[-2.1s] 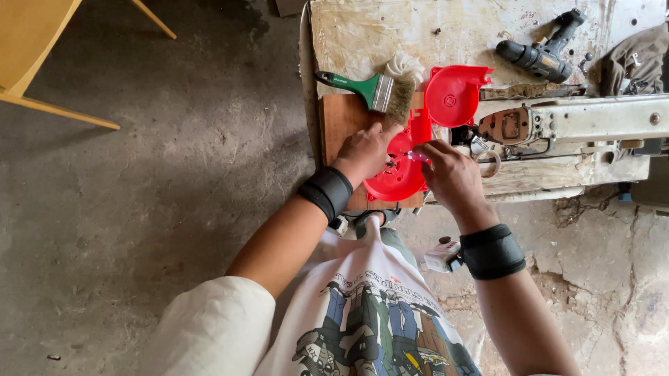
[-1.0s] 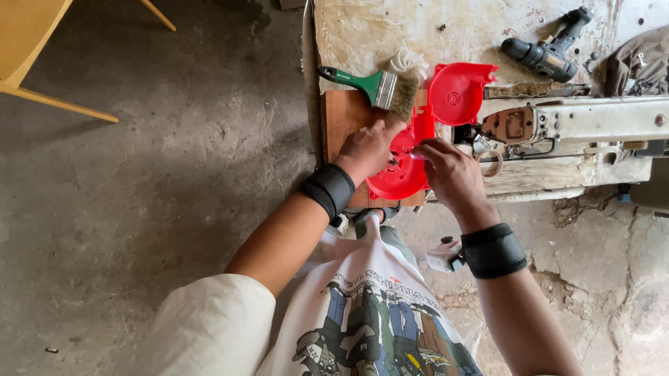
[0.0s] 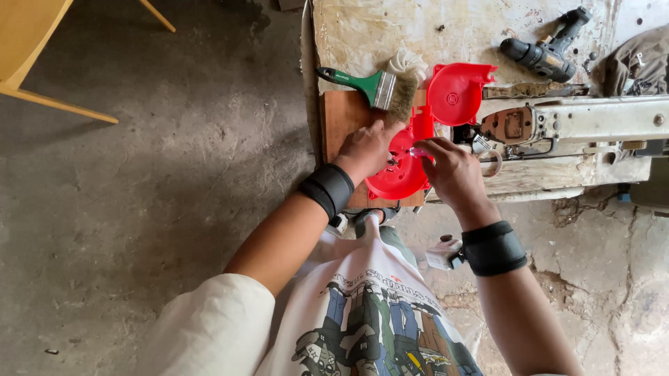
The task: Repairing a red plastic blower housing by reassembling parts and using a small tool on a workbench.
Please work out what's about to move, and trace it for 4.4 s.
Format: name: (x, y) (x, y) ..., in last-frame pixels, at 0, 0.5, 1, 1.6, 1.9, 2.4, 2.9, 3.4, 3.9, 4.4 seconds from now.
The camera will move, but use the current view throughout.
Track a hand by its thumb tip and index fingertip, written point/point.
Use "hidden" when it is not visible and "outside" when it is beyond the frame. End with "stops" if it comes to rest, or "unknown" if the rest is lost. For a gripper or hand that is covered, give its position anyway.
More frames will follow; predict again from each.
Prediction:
right hand: (421, 159)/(417, 147) (421, 161)/(422, 147) (424, 159)/(413, 151) (416, 159)/(416, 149) (421, 159)/(425, 143) (421, 159)/(422, 145) (419, 155)/(431, 150) (420, 159)/(423, 146) (417, 162)/(414, 151) (413, 160)/(417, 145)

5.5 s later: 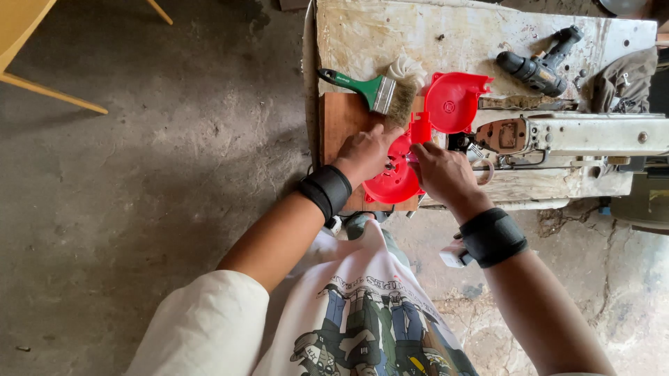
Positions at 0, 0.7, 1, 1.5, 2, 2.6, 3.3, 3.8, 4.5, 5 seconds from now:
small pink-handled screwdriver: (411, 158) (410, 157) (409, 158) (409, 156) (410, 159) (405, 163) (404, 159) (428, 167) (463, 178) (502, 179)
right hand: (409, 164)/(414, 154) (408, 162)/(417, 152) (406, 162)/(417, 150) (406, 162)/(416, 153) (406, 163)/(419, 153) (406, 168)/(413, 159) (404, 163)/(414, 157) (406, 159)/(416, 153) (455, 181)/(460, 168) (496, 180)/(500, 171)

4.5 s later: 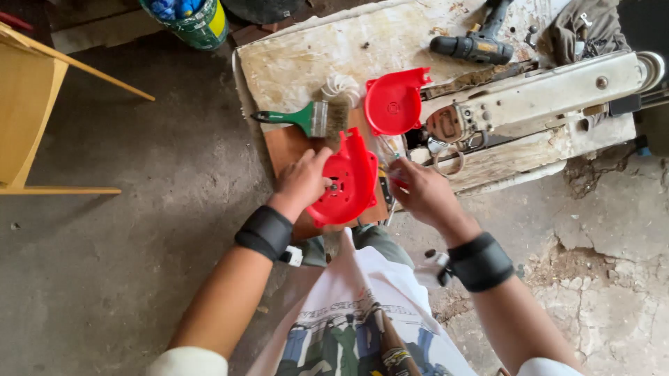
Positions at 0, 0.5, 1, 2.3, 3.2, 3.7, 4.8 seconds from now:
small pink-handled screwdriver: (399, 180) (473, 154) (465, 147) (336, 169) (355, 168) (341, 176) (343, 168)
left hand: (330, 182)/(328, 156) (327, 185)/(325, 159) (326, 184)/(319, 161) (325, 182)/(316, 171) (327, 178)/(320, 165) (328, 174)/(323, 167) (332, 187)/(326, 167)
right hand: (393, 185)/(394, 170) (468, 157)/(470, 147) (462, 149)/(468, 147) (334, 172)/(342, 170) (353, 174)/(355, 161) (337, 184)/(340, 169) (338, 175)/(347, 161)

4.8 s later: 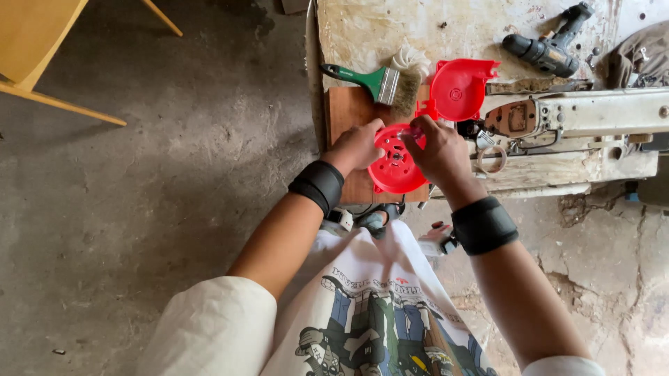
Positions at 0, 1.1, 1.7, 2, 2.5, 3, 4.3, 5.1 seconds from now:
small pink-handled screwdriver: (411, 135) (413, 138) (406, 145) (402, 153) (405, 143) stops
right hand: (404, 140)/(416, 129) (402, 143)/(412, 133) (400, 152)/(404, 141) (406, 160)/(397, 147) (398, 148)/(414, 144) (402, 150)/(406, 140) stops

